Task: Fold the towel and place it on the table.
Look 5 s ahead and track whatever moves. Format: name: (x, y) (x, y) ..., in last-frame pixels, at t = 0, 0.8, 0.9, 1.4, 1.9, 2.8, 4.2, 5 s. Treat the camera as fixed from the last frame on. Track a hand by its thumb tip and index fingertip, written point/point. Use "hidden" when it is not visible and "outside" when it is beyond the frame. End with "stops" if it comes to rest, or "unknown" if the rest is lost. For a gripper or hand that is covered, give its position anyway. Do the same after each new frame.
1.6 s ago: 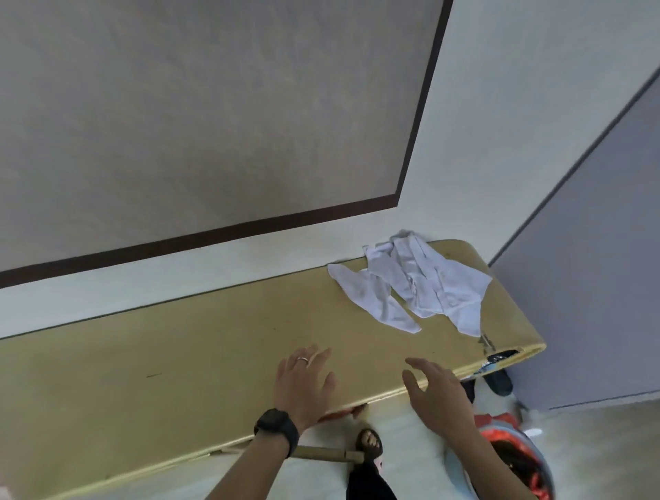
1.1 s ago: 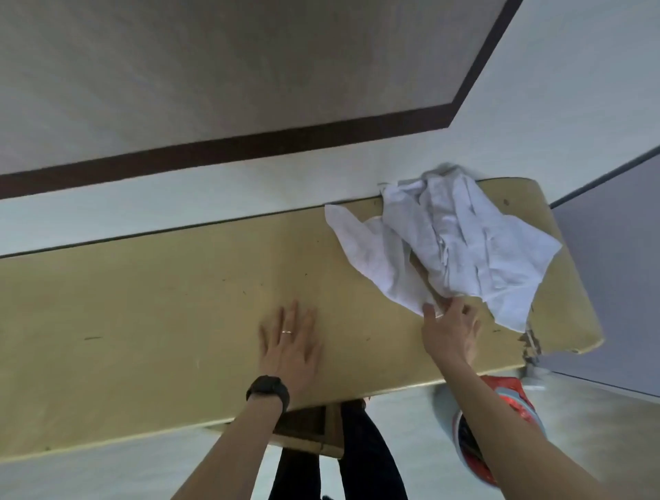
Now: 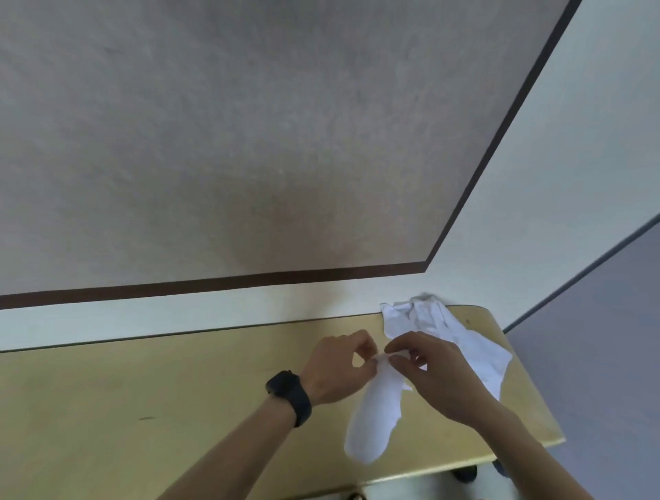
small white towel: (375, 410) (352, 415) (348, 419) (313, 401) (294, 334) (289, 433) stops
left hand: (378, 357)/(374, 354) (356, 390)/(345, 369) (351, 385)/(344, 382) (260, 383)/(261, 381) (228, 335)/(230, 336) (241, 449)/(243, 447) (254, 405)/(255, 402) (250, 403)/(251, 402)
right hand: (394, 358)/(386, 354) (354, 376)/(345, 373) (349, 380)/(342, 383) (368, 380)/(363, 382) (346, 334)/(344, 332) (340, 436)/(338, 435) (313, 398)/(311, 396) (313, 389)/(314, 392)

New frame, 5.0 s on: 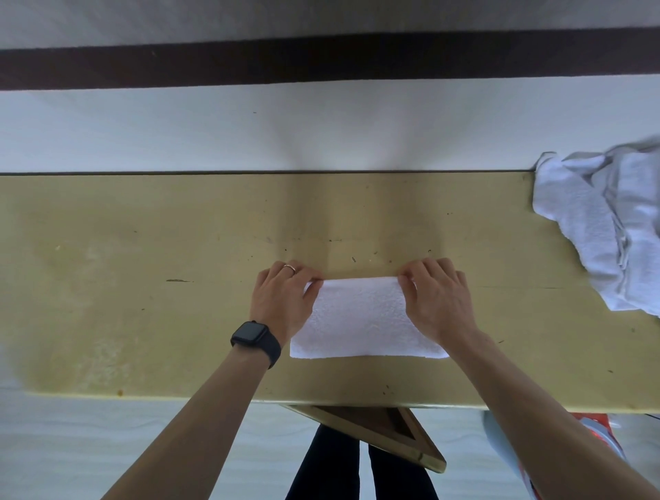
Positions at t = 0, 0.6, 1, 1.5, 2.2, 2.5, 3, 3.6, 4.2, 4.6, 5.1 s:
small white towel: (361, 318) (362, 320) (356, 290) (365, 304) (362, 322) (364, 311) (363, 302) (364, 299) (362, 303) (365, 305) (337, 293)
left hand: (312, 282)/(314, 280) (290, 302)/(290, 296) (322, 344)/(319, 351) (342, 408)/(340, 365) (338, 363)/(339, 349) (339, 284)/(338, 282) (334, 267)/(337, 267) (361, 311)/(364, 290) (337, 303)/(319, 279) (345, 288)/(327, 288) (313, 303)/(301, 299)
right hand: (407, 278)/(407, 281) (414, 334)/(420, 324) (370, 268)/(372, 236) (381, 405)/(382, 366) (406, 357)/(399, 345) (403, 285)/(396, 278) (400, 269)/(398, 269) (388, 308)/(387, 290) (400, 302)/(422, 279) (382, 284)/(393, 285) (372, 284)/(381, 277)

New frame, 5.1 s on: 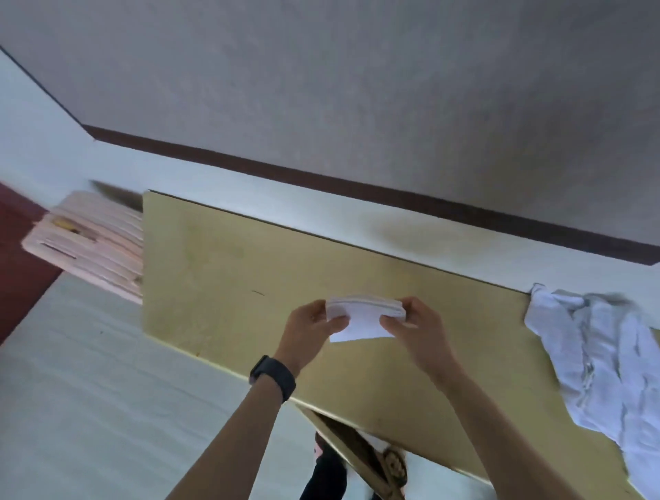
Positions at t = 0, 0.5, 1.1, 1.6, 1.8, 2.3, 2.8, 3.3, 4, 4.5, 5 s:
small white towel: (363, 319) outside hidden hidden hidden hidden hidden hidden hidden hidden hidden
left hand: (348, 319)/(341, 317) outside unknown
right hand: (384, 321)/(390, 317) outside unknown

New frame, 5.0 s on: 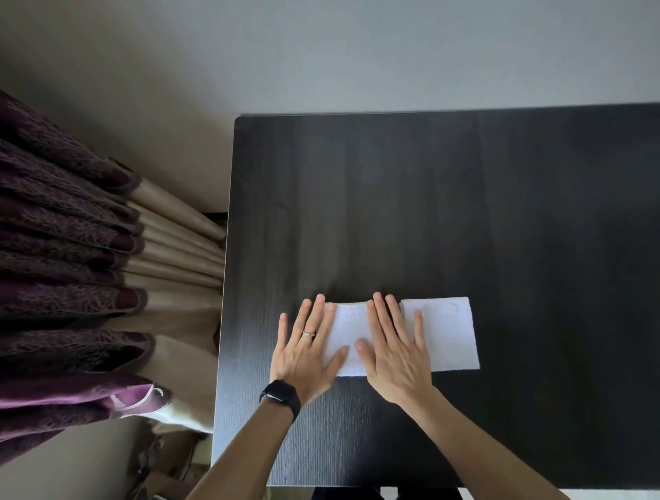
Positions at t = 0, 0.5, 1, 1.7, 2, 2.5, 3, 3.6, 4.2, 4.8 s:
left hand: (342, 346)/(325, 304) (350, 360)/(337, 315) outside unknown
right hand: (362, 338)/(375, 304) (396, 362)/(407, 325) outside unknown

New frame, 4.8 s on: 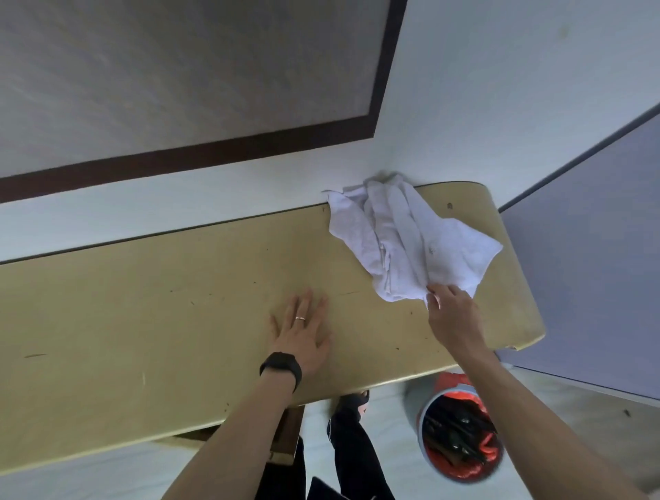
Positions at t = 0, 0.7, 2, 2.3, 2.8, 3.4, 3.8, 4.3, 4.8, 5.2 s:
small white towel: (427, 247) (337, 372) (187, 352) (203, 394) (211, 369) (219, 364) (219, 364) (204, 348) (187, 335) (206, 353)
left hand: (328, 334)/(324, 295) (335, 324)/(343, 304) (129, 439)/(129, 426) (148, 469)/(151, 456) (146, 349)/(149, 344) (155, 340)/(158, 339) (156, 341)/(158, 338) (141, 365)/(145, 365) (175, 402)/(171, 386) (190, 427)/(195, 409)
right hand: (435, 297)/(432, 291) (375, 344)/(359, 336) (265, 395)/(261, 393) (274, 438)/(271, 433) (270, 334)/(267, 330) (275, 327)/(273, 324) (275, 324)/(276, 321) (222, 328)/(237, 311) (208, 376)/(210, 347) (243, 412)/(236, 388)

